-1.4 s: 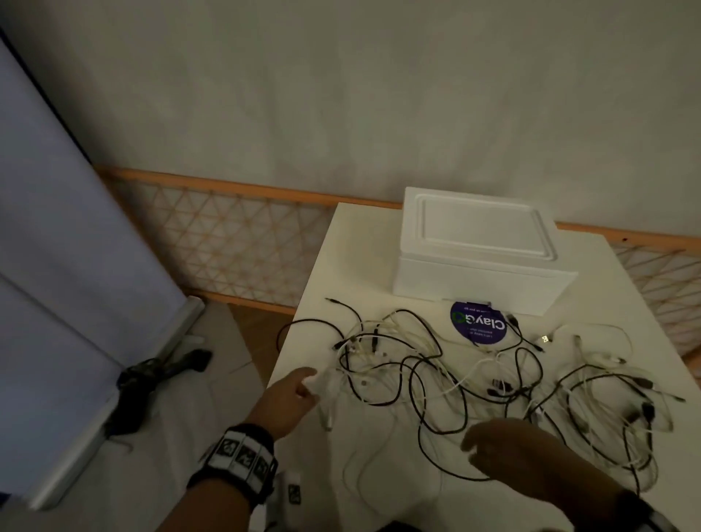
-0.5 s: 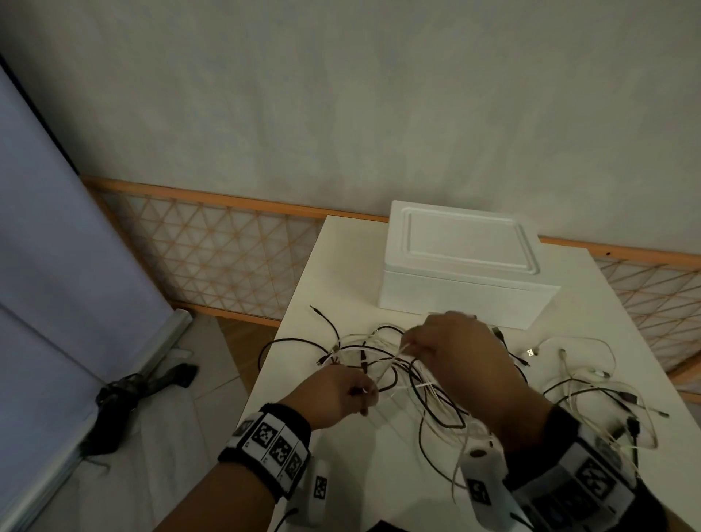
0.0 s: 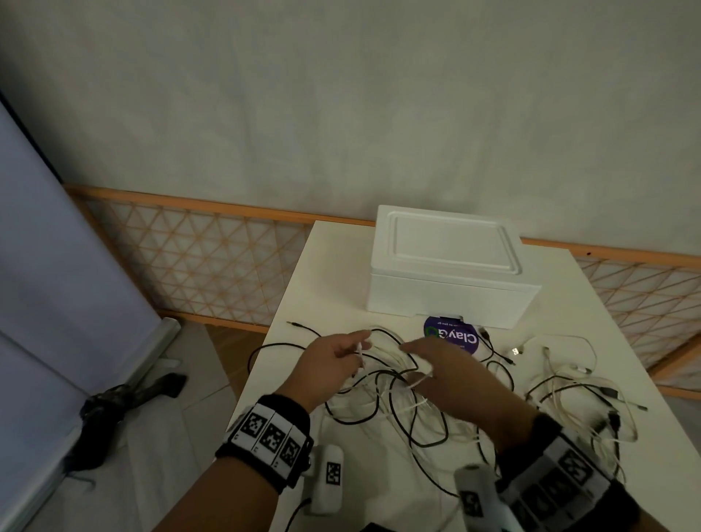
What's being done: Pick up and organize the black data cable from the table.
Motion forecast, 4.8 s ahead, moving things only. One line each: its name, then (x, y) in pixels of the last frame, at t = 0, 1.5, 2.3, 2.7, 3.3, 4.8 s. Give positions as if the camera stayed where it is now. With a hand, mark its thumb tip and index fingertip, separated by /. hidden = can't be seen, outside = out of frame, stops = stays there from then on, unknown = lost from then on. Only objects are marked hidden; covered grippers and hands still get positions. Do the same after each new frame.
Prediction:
black data cable: (392, 395) (392, 395) (392, 395) (392, 395) (392, 395) (337, 379)
thin white data cable: (386, 360) (387, 380) (351, 377) (337, 364) (322, 398) (305, 382)
left hand: (356, 357)/(374, 331) (302, 329)/(296, 341) (225, 339)/(226, 345) (313, 329)/(315, 331) (172, 400)/(178, 393) (303, 359)/(313, 371)
right hand: (408, 375)/(396, 344) (457, 371)/(455, 375) (526, 341)/(546, 364) (441, 344)/(440, 314) (494, 367)/(519, 393) (374, 386)/(369, 394)

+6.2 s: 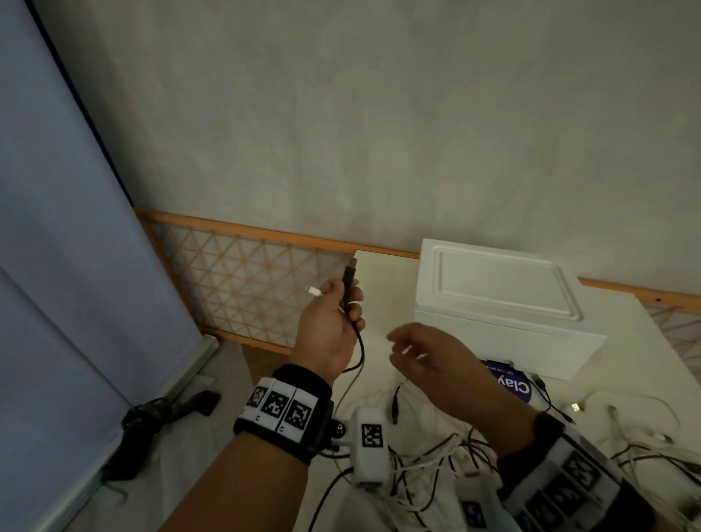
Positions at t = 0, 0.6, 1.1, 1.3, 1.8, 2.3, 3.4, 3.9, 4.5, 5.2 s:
black data cable: (359, 346) (372, 311) (384, 302) (354, 295) (361, 344) (403, 336) (333, 317) (403, 348) (348, 322) (419, 342)
thin white data cable: (353, 378) (366, 383) (373, 387) (382, 381) (369, 381) (393, 336) (299, 338) (379, 385) (386, 330) (432, 390)
left hand: (339, 284)/(356, 282) (375, 287)/(399, 287) (399, 307)/(410, 328) (360, 279)/(380, 296) (321, 258)/(336, 278) (400, 324)/(410, 343) (179, 271)/(191, 284) (347, 290)/(349, 312) (305, 209)/(322, 219) (445, 345)/(441, 369)
right hand: (389, 356)/(381, 341) (373, 311)/(362, 291) (392, 296)/(394, 297) (373, 328)/(367, 324) (386, 364)/(388, 378) (416, 314)/(412, 321) (488, 355)/(487, 358) (452, 341)/(452, 319) (379, 412)/(384, 369) (436, 345)/(433, 341)

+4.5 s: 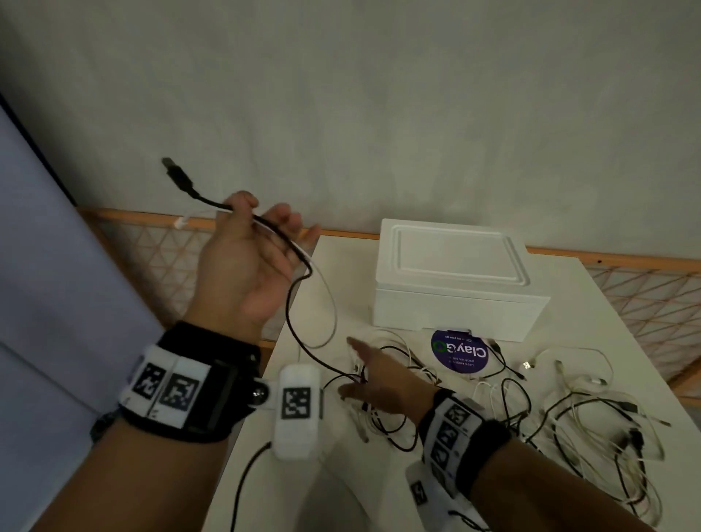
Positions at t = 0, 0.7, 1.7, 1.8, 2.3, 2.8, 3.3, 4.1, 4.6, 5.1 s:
black data cable: (294, 302) (375, 317) (374, 294) (352, 274) (383, 281) (416, 330) (382, 264) (396, 345) (405, 318) (422, 340)
thin white data cable: (332, 307) (386, 361) (348, 293) (342, 295) (375, 300) (397, 374) (362, 286) (381, 288) (340, 314) (357, 340)
left hand: (239, 191)/(256, 201) (396, 317)/(394, 340) (372, 276)/(382, 277) (342, 234)/(356, 238) (381, 233)/(391, 236) (422, 328)/(421, 323) (387, 239)/(392, 243) (423, 289)/(423, 282) (371, 325)/(364, 312) (365, 313)/(365, 330)
right hand: (341, 388)/(345, 347) (390, 318)/(386, 315) (414, 353)/(411, 353) (444, 384)/(438, 384) (416, 360)/(409, 360) (426, 299)/(425, 292) (418, 352)/(417, 358) (416, 351)/(418, 363) (547, 305)/(542, 304) (469, 341)/(474, 297)

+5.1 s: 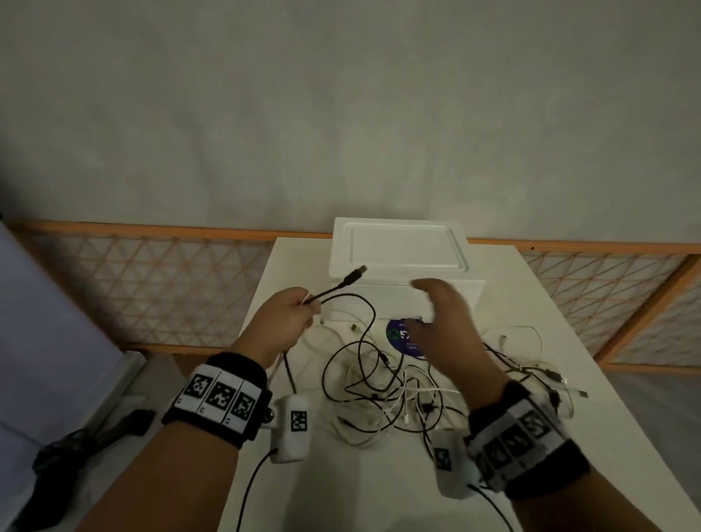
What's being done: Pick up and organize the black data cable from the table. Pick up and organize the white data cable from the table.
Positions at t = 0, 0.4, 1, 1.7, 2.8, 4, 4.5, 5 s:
black data cable: (367, 324) (301, 324) (346, 307) (331, 239) (320, 280) (376, 364) (378, 436) (398, 397)
thin white data cable: (307, 329) (279, 332) (341, 318) (342, 287) (342, 277) (376, 364) (377, 434) (397, 395)
left hand: (314, 303)/(313, 319) (269, 237)/(257, 256) (355, 309)/(339, 322) (291, 280)/(276, 299) (241, 263)/(254, 270) (361, 319)/(370, 351) (278, 393)/(291, 412) (225, 390)/(221, 402)
right hand: (408, 320)/(411, 281) (320, 348)/(322, 354) (345, 309)/(339, 308) (374, 314)/(376, 333) (435, 267)/(440, 271) (376, 383)/(370, 344) (427, 435)/(436, 425) (533, 345)/(569, 376)

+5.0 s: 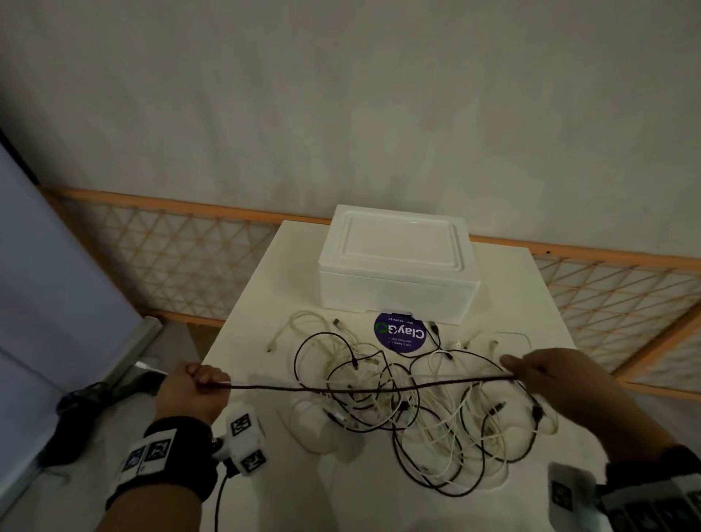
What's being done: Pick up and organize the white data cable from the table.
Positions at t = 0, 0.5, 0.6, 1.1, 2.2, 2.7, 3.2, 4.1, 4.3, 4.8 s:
black data cable: (356, 390) (317, 434) (328, 419) (313, 424) (319, 358) (309, 351) (279, 347) (311, 398) (327, 416) (350, 399)
thin white data cable: (356, 388) (311, 440) (312, 411) (318, 434) (299, 370) (300, 371) (276, 358) (240, 390) (279, 387) (304, 390)
left hand: (198, 363)/(190, 375) (266, 350)/(279, 360) (288, 348)/(306, 355) (292, 366)/(317, 375) (294, 308)/(306, 301) (288, 295)/(307, 282) (199, 284)/(199, 295) (271, 310)/(276, 303) (321, 322)/(322, 310) (333, 295)/(331, 285)
right hand: (501, 355)/(535, 391) (452, 363)/(454, 365) (367, 363)/(365, 364) (293, 397)/(282, 394) (304, 314)/(289, 304) (292, 293)/(291, 304) (340, 325)/(352, 337) (362, 289)/(359, 297) (352, 279)/(344, 285) (340, 361)/(333, 356)

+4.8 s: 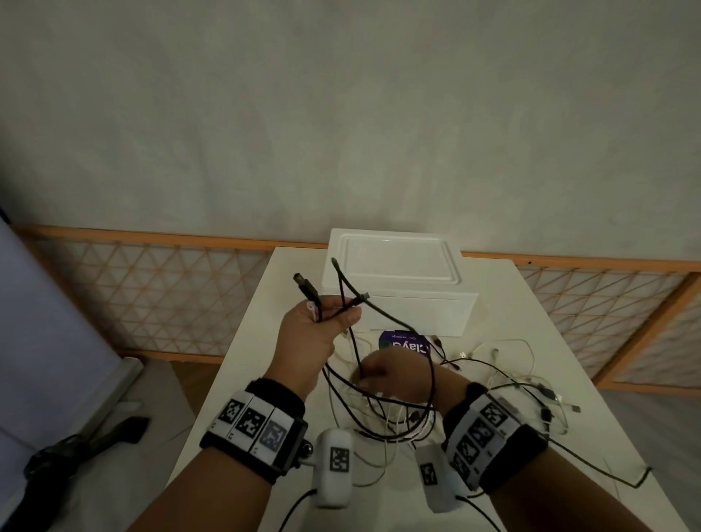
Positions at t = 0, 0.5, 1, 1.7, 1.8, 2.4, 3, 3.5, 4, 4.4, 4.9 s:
black data cable: (378, 417) (393, 459) (385, 427) (333, 411) (343, 413) (364, 455) (339, 443) (354, 449) (337, 499) (330, 492) (354, 447)
thin white data cable: (333, 411) (341, 439) (334, 453) (333, 413) (332, 424) (350, 490) (372, 459) (354, 457) (309, 531) (291, 516) (327, 468)
off-white data cable: hidden hidden (383, 411) (383, 411) (383, 411) (383, 411) (383, 411) (383, 411) (355, 412) (331, 411) (346, 385)
left hand: (353, 312)/(350, 304) (366, 393)/(354, 390) (305, 373)/(296, 381) (191, 377)/(193, 393) (225, 381)/(223, 393) (352, 408)/(360, 416) (266, 386)/(278, 405) (222, 428)/(210, 432) (270, 409)/(268, 429) (275, 404)/(257, 431) (337, 361)/(353, 359)
right hand: (361, 379)/(352, 375) (415, 287)/(407, 289) (539, 342)/(522, 326) (453, 409)/(471, 432) (467, 417)/(480, 431) (332, 379)/(326, 375) (364, 458)/(379, 478) (472, 484)/(501, 490) (344, 417)/(337, 411) (340, 396)/(335, 390) (345, 382)/(358, 378)

